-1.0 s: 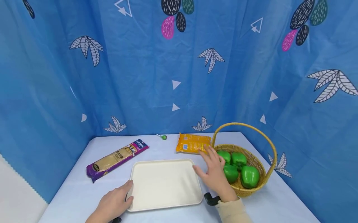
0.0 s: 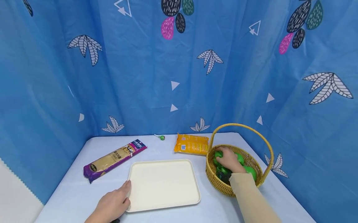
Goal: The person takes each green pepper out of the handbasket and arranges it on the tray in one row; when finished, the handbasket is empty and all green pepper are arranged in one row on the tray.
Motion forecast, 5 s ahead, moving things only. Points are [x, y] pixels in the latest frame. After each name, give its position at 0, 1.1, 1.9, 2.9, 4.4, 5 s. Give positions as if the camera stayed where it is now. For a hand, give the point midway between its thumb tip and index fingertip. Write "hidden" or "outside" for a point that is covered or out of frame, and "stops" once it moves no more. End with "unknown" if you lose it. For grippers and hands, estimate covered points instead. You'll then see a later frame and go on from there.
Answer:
green bell pepper: [219, 158] [216, 160] [216, 159] [221, 153] [139, 162] [135, 163]
right hand: [217, 155] [218, 151] [213, 156] [219, 148] [134, 161] [130, 162]

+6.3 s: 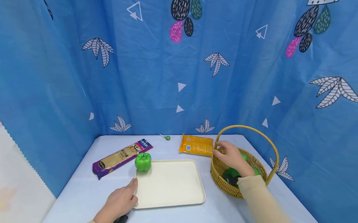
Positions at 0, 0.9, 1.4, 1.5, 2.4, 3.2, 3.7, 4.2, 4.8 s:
green bell pepper: [230, 175] [230, 175] [229, 173] [229, 173] [227, 175] [226, 170] [225, 167] [225, 165] [226, 164]
right hand: [213, 149] [219, 169] [222, 163] [221, 163] [219, 169] [219, 168] [220, 165] [222, 159] [223, 158]

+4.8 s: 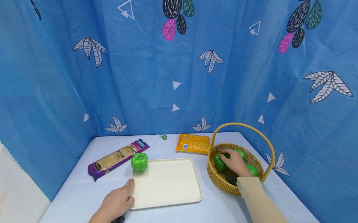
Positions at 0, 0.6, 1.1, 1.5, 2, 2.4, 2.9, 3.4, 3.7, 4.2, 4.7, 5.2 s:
green bell pepper: [222, 162] [221, 161] [225, 154] [216, 153] [171, 157] [156, 160] stops
green bell pepper: [239, 155] [239, 155] [239, 155] [239, 155] [239, 155] [239, 155] [239, 155] [239, 155] [239, 155] [239, 155] [233, 157] [229, 157]
right hand: [220, 156] [217, 158] [221, 151] [211, 149] [166, 154] [152, 157] [151, 160] [151, 160] [154, 157] [204, 139] [233, 148] [229, 153]

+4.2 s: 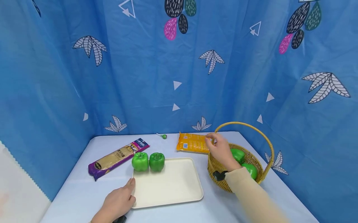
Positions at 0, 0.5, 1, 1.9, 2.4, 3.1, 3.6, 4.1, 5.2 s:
green bell pepper: [237, 156] [233, 156] [230, 156] [226, 158] [226, 159] [224, 157] stops
right hand: [205, 139] [233, 147] [230, 152] [226, 154] [223, 156] [223, 151] [228, 149] [228, 149] [220, 152]

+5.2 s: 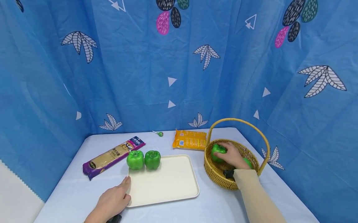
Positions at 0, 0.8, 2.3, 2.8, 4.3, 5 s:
green bell pepper: [219, 152] [220, 146] [171, 156] [168, 158] stops
green bell pepper: [248, 165] [248, 165] [248, 165] [248, 165] [248, 165] [239, 170]
right hand: [217, 148] [218, 142] [166, 154] [163, 156] [193, 142] [230, 153]

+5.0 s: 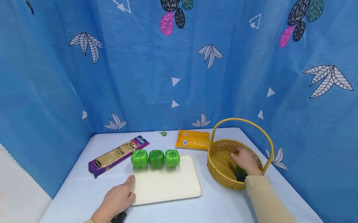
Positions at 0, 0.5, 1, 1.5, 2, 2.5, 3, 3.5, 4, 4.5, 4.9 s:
green bell pepper: [242, 170] [237, 166] [232, 162] [229, 158] [228, 157] [228, 157] [227, 157] [230, 150] [227, 147] [197, 154] [189, 158]
right hand: [233, 153] [234, 160] [228, 155] [226, 153] [227, 155] [226, 155] [227, 155] [231, 147] [226, 145] [196, 153] [187, 157]

